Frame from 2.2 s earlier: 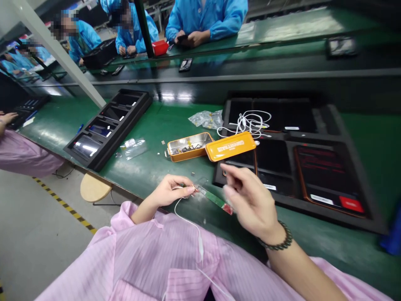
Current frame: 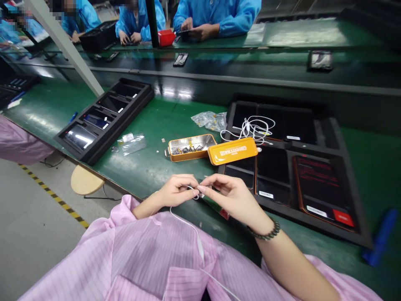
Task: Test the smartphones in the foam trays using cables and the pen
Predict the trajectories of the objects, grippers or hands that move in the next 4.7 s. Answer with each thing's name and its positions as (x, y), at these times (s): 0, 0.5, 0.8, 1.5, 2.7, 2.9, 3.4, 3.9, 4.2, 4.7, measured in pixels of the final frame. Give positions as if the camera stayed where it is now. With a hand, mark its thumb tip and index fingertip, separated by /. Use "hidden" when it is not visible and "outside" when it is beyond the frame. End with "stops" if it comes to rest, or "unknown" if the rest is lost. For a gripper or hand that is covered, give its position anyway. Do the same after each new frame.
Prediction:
left hand: (202, 192)/(198, 197) (203, 192)/(196, 194) (202, 189)/(196, 191) (199, 188)/(197, 191) (196, 184)/(192, 189) (198, 185)/(193, 190) (199, 196)/(196, 197) (196, 196)/(194, 194) (199, 193)/(194, 191) (198, 187)/(190, 189)
right hand: (195, 191)/(199, 189) (196, 186)/(195, 187) (198, 189)/(196, 181) (199, 186)/(196, 179) (198, 183)/(197, 179) (198, 183)/(194, 183) (205, 191)/(201, 189) (203, 186)/(198, 186) (202, 185)/(197, 186) (210, 179)/(199, 183)

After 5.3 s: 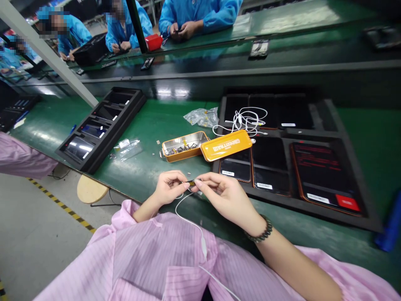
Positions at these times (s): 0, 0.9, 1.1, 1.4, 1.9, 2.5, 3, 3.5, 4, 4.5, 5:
black SIM tray: (191, 183) (193, 185) (192, 185) (195, 184) (194, 185) (194, 185) (195, 183) (195, 184) (194, 185) (223, 196) (236, 162)
left hand: (192, 185)/(187, 188) (193, 185)/(189, 193) (194, 184)/(188, 193) (195, 183)/(190, 194) (195, 185)/(189, 194) (197, 188)/(187, 193) (199, 189)/(193, 192) (198, 187)/(190, 197) (194, 186)/(185, 197) (224, 197)/(215, 207) (236, 167)/(238, 170)
right hand: (192, 183)/(192, 185) (193, 181)/(193, 193) (192, 182)/(192, 192) (193, 180)/(196, 192) (192, 181)/(196, 194) (193, 182)/(196, 193) (197, 178)/(201, 190) (196, 180)/(198, 190) (196, 183)/(199, 191) (232, 197)/(228, 201) (284, 159)/(282, 148)

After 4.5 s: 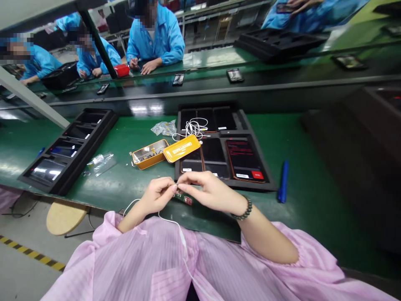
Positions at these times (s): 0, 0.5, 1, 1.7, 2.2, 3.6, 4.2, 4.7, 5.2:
black SIM tray: (176, 185) (186, 158) (190, 161) (183, 156) (186, 159) hidden hidden hidden hidden
orange-edged smartphone: (215, 157) (215, 157) (216, 159) (222, 158) (206, 175) (199, 192) (221, 181) stops
orange tin lid: (182, 148) (182, 148) (182, 148) (182, 148) (182, 148) (182, 148) (183, 148) (149, 149) (155, 150)
left hand: (176, 186)/(174, 196) (186, 163)/(188, 165) (186, 162)/(189, 163) (181, 157)/(186, 158) (182, 160)/(185, 161) (187, 161)/(199, 157) (181, 164)/(174, 145) (145, 162)/(139, 147) (150, 160)/(147, 147)
right hand: (180, 183)/(180, 188) (217, 153)/(216, 145) (203, 153)/(209, 140) (219, 156)/(230, 133) (203, 163)/(204, 144) (192, 173)/(185, 166) (208, 166)/(228, 163) (210, 168)/(227, 172) (210, 167)/(226, 167)

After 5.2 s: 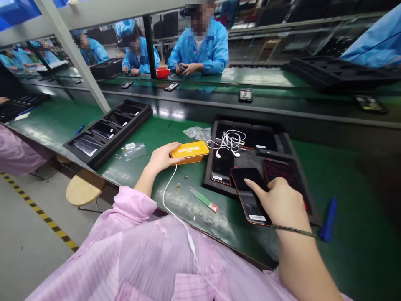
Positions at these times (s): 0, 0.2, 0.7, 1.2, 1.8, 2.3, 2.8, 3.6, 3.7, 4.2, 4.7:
orange-edged smartphone: (252, 196) (254, 189) (246, 178) stops
orange tin lid: (189, 150) (189, 150) (134, 170) (155, 170) stops
left hand: (183, 158)/(182, 145) (182, 159)/(181, 146) (121, 185)/(123, 163) (147, 183)/(148, 165) (140, 157)/(143, 156) (157, 150)/(161, 148) (163, 150)/(162, 149) (162, 150)/(162, 151) (161, 149)/(161, 150) (175, 159)/(175, 162) (183, 162)/(183, 165)
right hand: (245, 181)/(263, 186) (249, 175)/(266, 177) (184, 175)/(184, 178) (185, 176)/(188, 180) (177, 182)/(176, 187) (180, 182)/(178, 187) (182, 184)/(181, 187) (180, 187)/(181, 189) (181, 187)/(182, 188) (183, 185)/(181, 189) (183, 162)/(183, 158)

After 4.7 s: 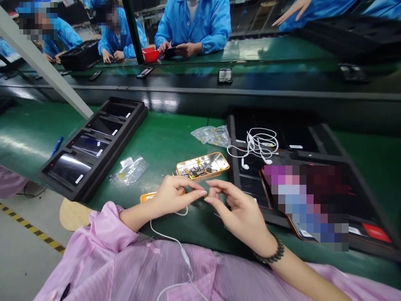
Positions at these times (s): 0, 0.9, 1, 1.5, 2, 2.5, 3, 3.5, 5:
crumpled clear plastic bag: (211, 135) (211, 135) (211, 135) (211, 135) (211, 135) (211, 135) (211, 135) (212, 133) (188, 164)
left hand: (205, 193)/(203, 193) (203, 191)/(201, 188) (197, 177)/(196, 178) (190, 176)/(192, 173) (191, 178)/(193, 176) (191, 178)/(193, 176) (190, 178)/(193, 176) (190, 178)/(193, 176) (175, 157)/(166, 173)
right hand: (206, 195)/(204, 187) (235, 171)/(235, 170) (229, 160)/(230, 163) (208, 164)/(218, 167) (212, 160)/(217, 166) (214, 156)/(219, 157) (216, 120)/(239, 129) (218, 137)/(217, 131) (209, 159)/(227, 170)

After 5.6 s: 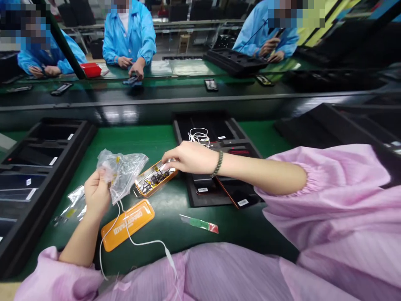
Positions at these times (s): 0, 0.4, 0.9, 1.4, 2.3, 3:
crumpled clear plastic bag: (122, 173) (144, 175) (129, 173) (130, 169) (128, 173) (126, 172)
left hand: (113, 169)/(109, 176) (131, 175)/(134, 178) (138, 182)/(136, 181) (126, 173)/(128, 183) (131, 176)/(133, 184) (131, 176)/(130, 183)
right hand: (165, 166)/(164, 164) (148, 183)/(154, 184) (108, 190)/(140, 181) (125, 170)/(142, 158) (118, 153)/(123, 161) (129, 178)/(121, 177)

